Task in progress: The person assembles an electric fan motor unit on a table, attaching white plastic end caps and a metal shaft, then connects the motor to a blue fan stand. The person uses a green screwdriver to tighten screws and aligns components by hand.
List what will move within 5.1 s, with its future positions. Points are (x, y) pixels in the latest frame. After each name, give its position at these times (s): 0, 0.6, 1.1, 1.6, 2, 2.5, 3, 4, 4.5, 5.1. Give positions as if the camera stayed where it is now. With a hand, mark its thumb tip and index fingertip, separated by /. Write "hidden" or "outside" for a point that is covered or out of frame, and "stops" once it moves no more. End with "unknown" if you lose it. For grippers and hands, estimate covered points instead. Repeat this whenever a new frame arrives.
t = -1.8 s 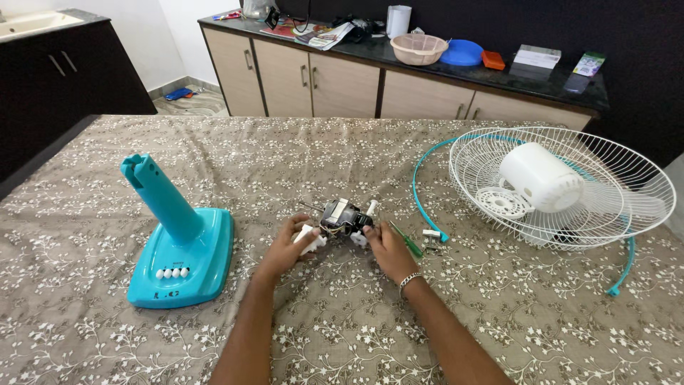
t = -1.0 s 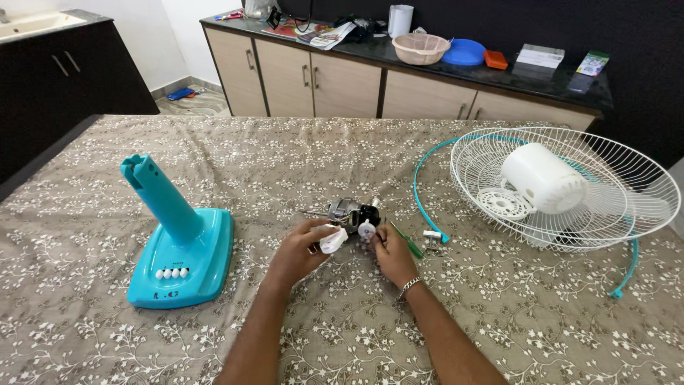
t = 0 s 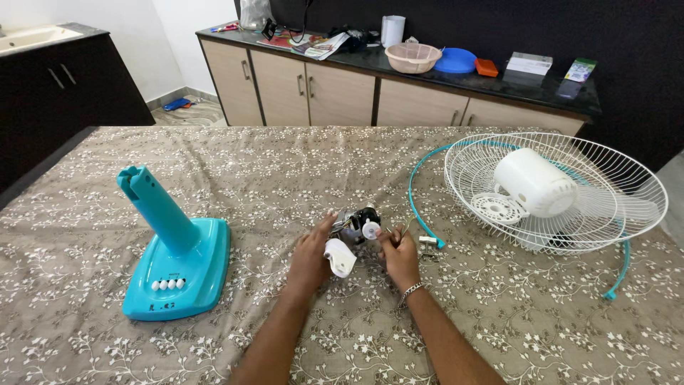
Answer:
fan motor unit with white plastic fittings: (352, 233) (335, 222) (338, 222) (345, 233) (342, 229) (347, 234) (347, 236) (348, 236) (342, 234) (342, 232)
flat metal link arm: (393, 238) (382, 231) (371, 237) (366, 245) (359, 244) (357, 244) (356, 245) (355, 245) stops
left hand: (324, 258)/(333, 215) (338, 245)/(319, 214) (346, 242)/(320, 213) (343, 264)/(332, 223) (352, 260)/(324, 215) (350, 271)/(332, 221) (344, 258)/(329, 219) (345, 256)/(335, 220) (346, 253)/(329, 220) (344, 249)/(329, 218)
right hand: (378, 232)/(392, 243) (390, 231)/(383, 230) (379, 236)/(364, 237) (371, 241)/(375, 230) (368, 240)/(368, 228) (363, 240)/(376, 229) (363, 241)/(371, 226) (362, 241)/(369, 231) (360, 243)/(372, 224) (361, 241)/(367, 230)

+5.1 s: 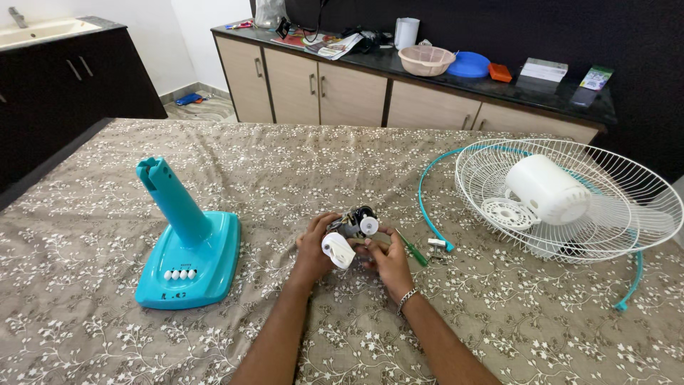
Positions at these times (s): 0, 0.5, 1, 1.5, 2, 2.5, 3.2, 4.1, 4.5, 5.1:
left hand: (352, 248)/(338, 216) (350, 250)/(341, 223) (347, 251)/(345, 224) (348, 255)/(348, 229) (347, 258)/(345, 240) stops
right hand: (369, 241)/(375, 230) (367, 242)/(373, 233) (368, 243)/(372, 232) (368, 241)/(379, 226) (368, 240)/(378, 224) (368, 239)/(377, 226) (376, 240)/(381, 232) (451, 254)/(454, 253) (459, 248)/(461, 249) (460, 265)/(464, 266)

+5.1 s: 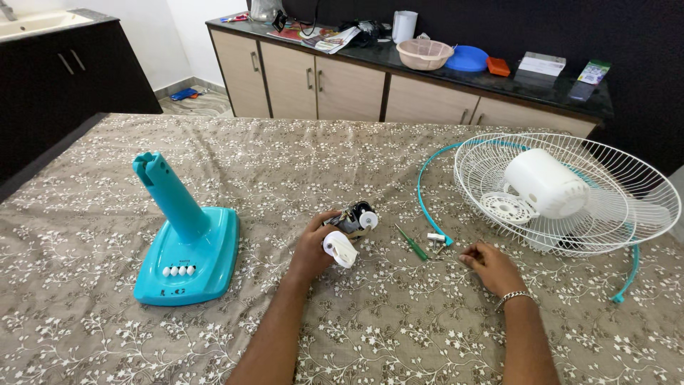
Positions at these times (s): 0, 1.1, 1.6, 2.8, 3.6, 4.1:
small metal screw: (460, 255) (457, 253) (462, 251) (375, 227) stops
right hand: (460, 259)/(464, 260) (461, 253)/(468, 251) (462, 254)/(469, 260) (388, 225)/(384, 223) (376, 232)/(374, 230) (375, 232)/(373, 230)

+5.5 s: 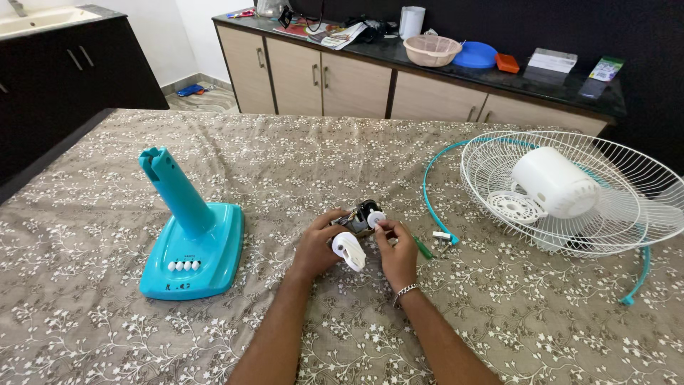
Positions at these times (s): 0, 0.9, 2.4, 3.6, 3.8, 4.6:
green-handled screwdriver: (422, 248) (422, 248) (404, 225) (391, 231) stops
right hand: (377, 228)/(378, 225) (374, 233)/(378, 226) (399, 231)/(406, 220) (384, 235)/(397, 220) (384, 237)/(387, 221) (380, 241)/(380, 226)

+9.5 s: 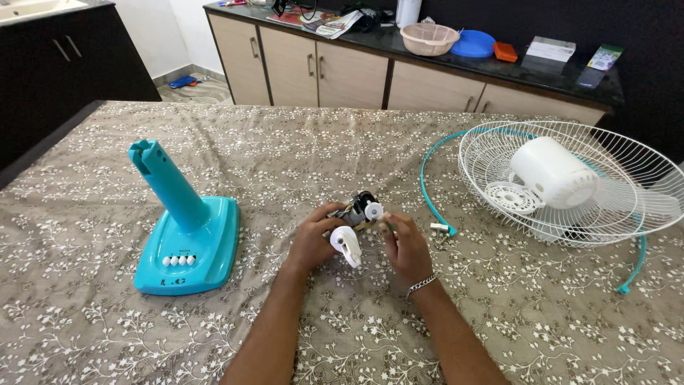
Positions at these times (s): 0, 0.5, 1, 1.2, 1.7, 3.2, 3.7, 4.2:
fan motor unit with white plastic fittings: (356, 218) (354, 216) (352, 216) (349, 213) (348, 212) (344, 226) stops
green-handled screwdriver: hidden hidden (396, 218) (417, 210) (397, 222) stops
left hand: (350, 239)/(347, 224) (349, 240)/(345, 223) (347, 236)/(342, 222) (347, 234)/(340, 221) (343, 235)/(339, 218) (300, 218)/(297, 209) (332, 247)/(324, 215) (312, 224)/(305, 209)
right hand: (384, 229)/(387, 217) (385, 232)/(384, 221) (383, 218)/(396, 211) (403, 215)/(417, 202) (384, 234)/(394, 213) (354, 252)/(367, 232) (361, 245)/(377, 225) (359, 245)/(371, 225)

